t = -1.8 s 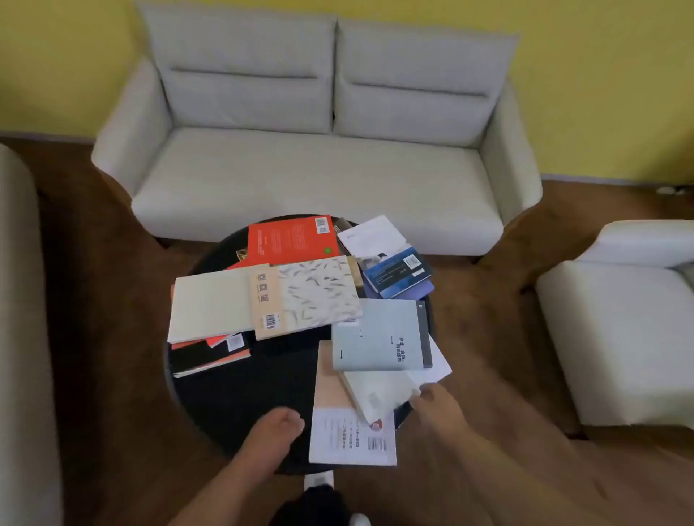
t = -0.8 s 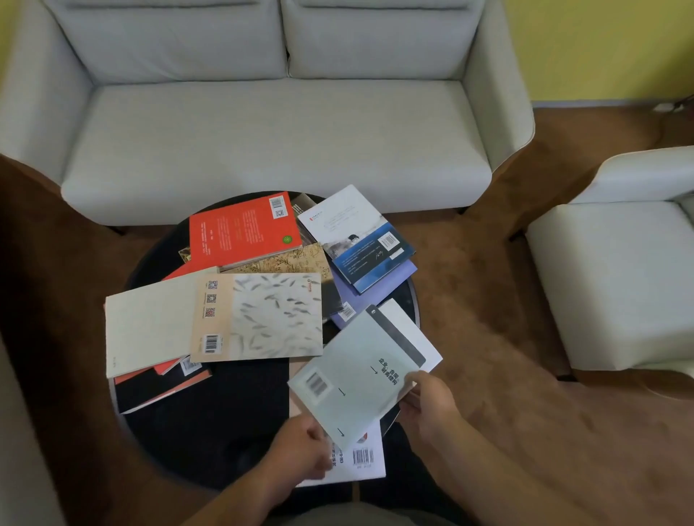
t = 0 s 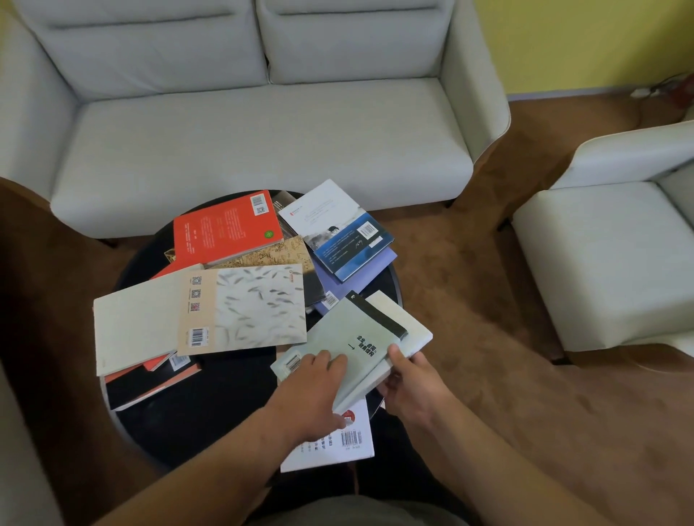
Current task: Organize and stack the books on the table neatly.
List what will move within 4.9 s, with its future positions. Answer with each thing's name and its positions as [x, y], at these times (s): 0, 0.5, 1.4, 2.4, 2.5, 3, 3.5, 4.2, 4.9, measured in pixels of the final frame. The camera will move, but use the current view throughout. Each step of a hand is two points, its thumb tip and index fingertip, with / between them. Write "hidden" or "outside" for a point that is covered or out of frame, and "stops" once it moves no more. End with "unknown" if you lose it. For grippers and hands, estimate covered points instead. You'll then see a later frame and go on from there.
pale blue book with dark strip: [340, 349] [304, 359] [274, 440] hidden hidden [242, 423] [243, 425] hidden hidden
white paperback with small text: [399, 331] [386, 362] [331, 418] [243, 427] [255, 423] [288, 414] [264, 409] [213, 408] [213, 408]
peach book with white band: [331, 442] [331, 442] [331, 442] [328, 398] [337, 396] [367, 392] [321, 429] [255, 462] [284, 433]
left hand: [349, 418]/[343, 354] [277, 388]/[304, 348] [283, 409]/[284, 415] [217, 427]/[226, 422] [227, 427]/[235, 417] [258, 417]/[243, 387] [255, 425]/[251, 407] [266, 397]/[293, 390] [246, 424]/[257, 405]
right hand: [385, 350]/[383, 347] [423, 335]/[408, 332] [358, 393]/[363, 385] [356, 406]/[367, 402] [367, 406]/[376, 407] [398, 393]/[394, 379] [363, 451]/[350, 422] [268, 446]/[259, 424] [321, 410]/[322, 397]

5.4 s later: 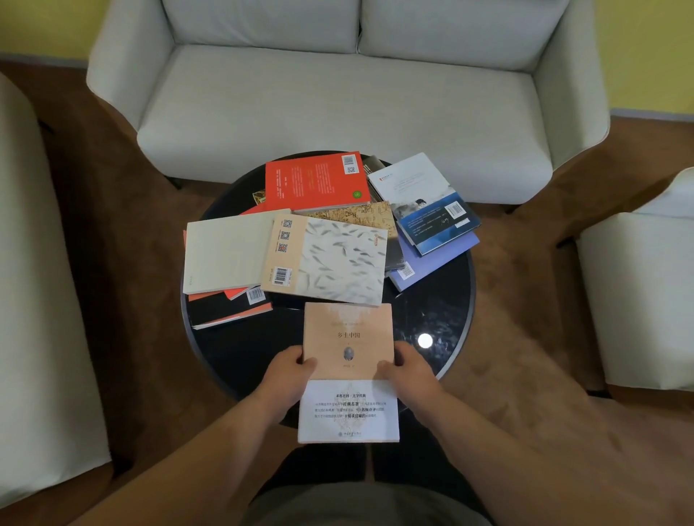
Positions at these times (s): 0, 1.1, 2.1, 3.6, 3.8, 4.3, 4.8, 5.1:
peach book with white band: [348, 372] [365, 370] [365, 370] hidden hidden hidden hidden hidden
leaf-patterned book with peach band: [325, 258] [318, 262] [370, 376] [364, 352] stops
plain cream book: [229, 253] [229, 253] [229, 253] [239, 249] [238, 248] [271, 276] [388, 362] [397, 358]
left hand: [312, 359]/[320, 358] [275, 277]/[272, 265] [344, 365]/[345, 347] [271, 265]/[274, 283] [269, 266]/[271, 275] [252, 298]/[256, 276] [317, 311]/[313, 297] [336, 331]/[332, 304]
right hand: [383, 362]/[381, 350] [378, 377]/[364, 347] [398, 375]/[401, 372] [352, 352]/[352, 307] [352, 352]/[352, 307] [366, 308]/[361, 303] [420, 344]/[400, 316] [429, 342]/[429, 310]

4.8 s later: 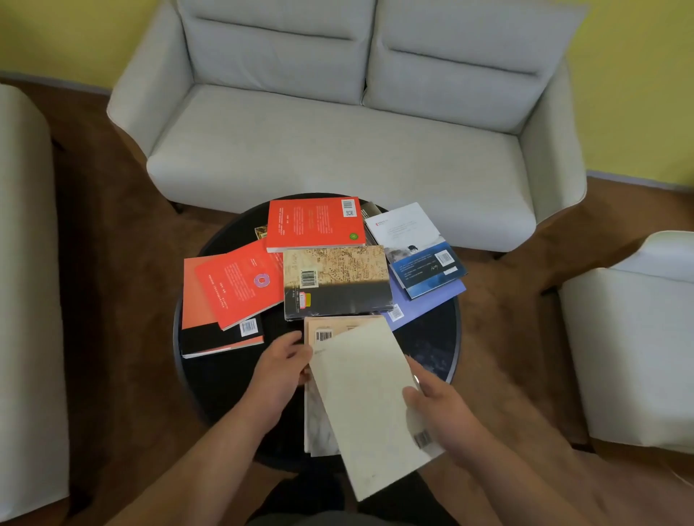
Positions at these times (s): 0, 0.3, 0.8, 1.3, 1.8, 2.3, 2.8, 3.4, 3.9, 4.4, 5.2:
plain cream book: [374, 403] [383, 400] [370, 383] [380, 396] [366, 396] [383, 382] [361, 341] [364, 381] [347, 380] [360, 397] [360, 397]
left hand: [309, 347]/[305, 333] [325, 368]/[323, 340] [345, 341]/[353, 317] [335, 416]/[332, 408] [329, 379]/[339, 357] [332, 337]/[320, 309] [304, 351]/[315, 348] [321, 360]/[324, 340] [323, 365]/[325, 343] [237, 303]/[223, 305] [225, 303]/[224, 297]
right hand: [406, 387]/[388, 358] [414, 386]/[416, 353] [394, 364]/[381, 335] [414, 363]/[411, 360] [390, 365]/[393, 353] [380, 334]/[369, 321] [413, 361]/[412, 369] [385, 363]/[389, 353] [364, 361]/[373, 344] [379, 294]/[382, 299] [356, 295]/[384, 295]

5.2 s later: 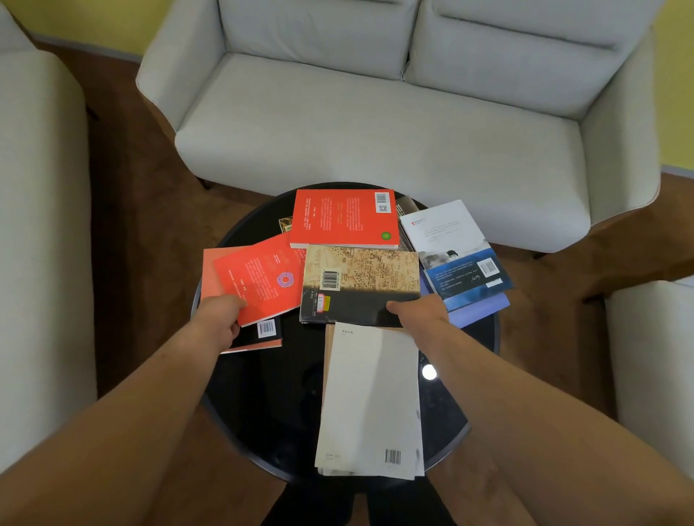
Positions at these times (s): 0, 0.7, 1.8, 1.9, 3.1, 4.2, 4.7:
red book with purple emblem: [260, 280] [254, 282] [356, 422] [357, 423] [340, 412] [323, 415] [323, 415]
thick tan and black book: [361, 285] [373, 293] [480, 397] [483, 398] [415, 392] [379, 406] [377, 410]
orange book with black band: [215, 287] [215, 287] [215, 287] [215, 287] [215, 287] [215, 287] [241, 296]
left hand: [244, 301]/[243, 292] [217, 295]/[221, 288] [348, 381]/[358, 322] [364, 392]/[377, 347] [320, 345]/[317, 334] [361, 369]/[345, 326] [243, 326]/[237, 331]
right hand: [385, 302]/[415, 304] [411, 302]/[414, 309] [513, 424]/[511, 421] [514, 425]/[513, 423] [428, 455]/[431, 428] [406, 397]/[414, 391] [332, 374]/[345, 328]

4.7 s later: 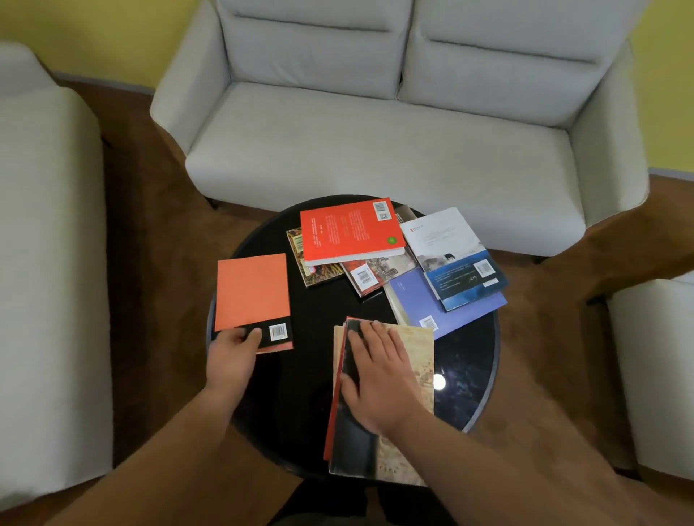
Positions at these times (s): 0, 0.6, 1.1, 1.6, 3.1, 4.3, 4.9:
thick tan and black book: [383, 399] [383, 399] [383, 399] [383, 399] [365, 411] [359, 404] [359, 405]
orange book with black band: [254, 303] [252, 307] [249, 332] [281, 347] [447, 414] [413, 403] [402, 402]
left hand: [256, 329]/[251, 335] [238, 351]/[219, 346] [239, 374]/[239, 370] [246, 381]/[250, 368] [356, 414]/[322, 392] [349, 377]/[339, 360] [339, 371]/[336, 363]
right hand: [341, 369]/[351, 327] [342, 373]/[358, 337] [341, 369]/[355, 330] [362, 359]/[352, 354] [450, 369]/[439, 361] [439, 374]/[429, 366] [429, 372]/[419, 358]

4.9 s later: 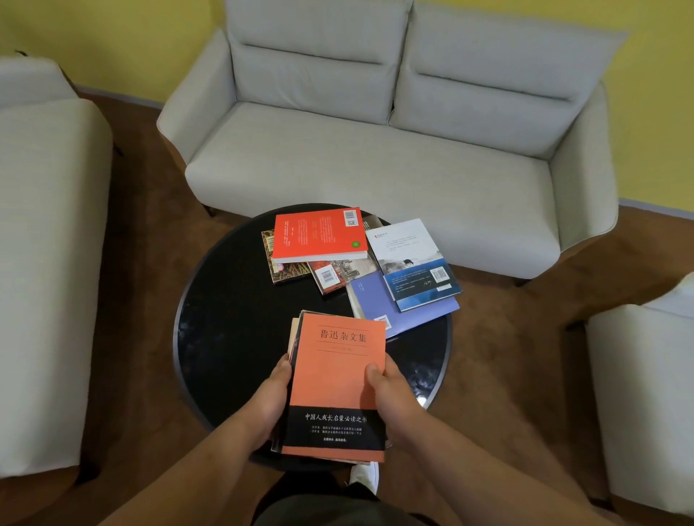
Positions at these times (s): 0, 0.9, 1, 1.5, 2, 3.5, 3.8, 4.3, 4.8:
thick tan and black book: [292, 380] [346, 438] [346, 438] [346, 438] [294, 441] [290, 378] hidden hidden hidden
orange book with black band: [338, 385] [340, 367] [327, 377] [334, 379] [330, 384] [308, 356] [306, 363] stops
left hand: [287, 356]/[289, 351] [294, 349]/[297, 352] [295, 389]/[293, 387] [306, 352]/[305, 342] [304, 353]/[303, 349] [255, 313]/[293, 327] [258, 247]/[262, 258] [305, 249]/[276, 248] [290, 221]/[291, 220]
right hand: [371, 362]/[365, 350] [378, 293]/[381, 277] [387, 327]/[397, 313] [364, 366]/[375, 325] [365, 354]/[342, 367] [327, 303]/[323, 307] [395, 282]/[395, 291] [421, 277]/[440, 276] [418, 280]/[434, 278]

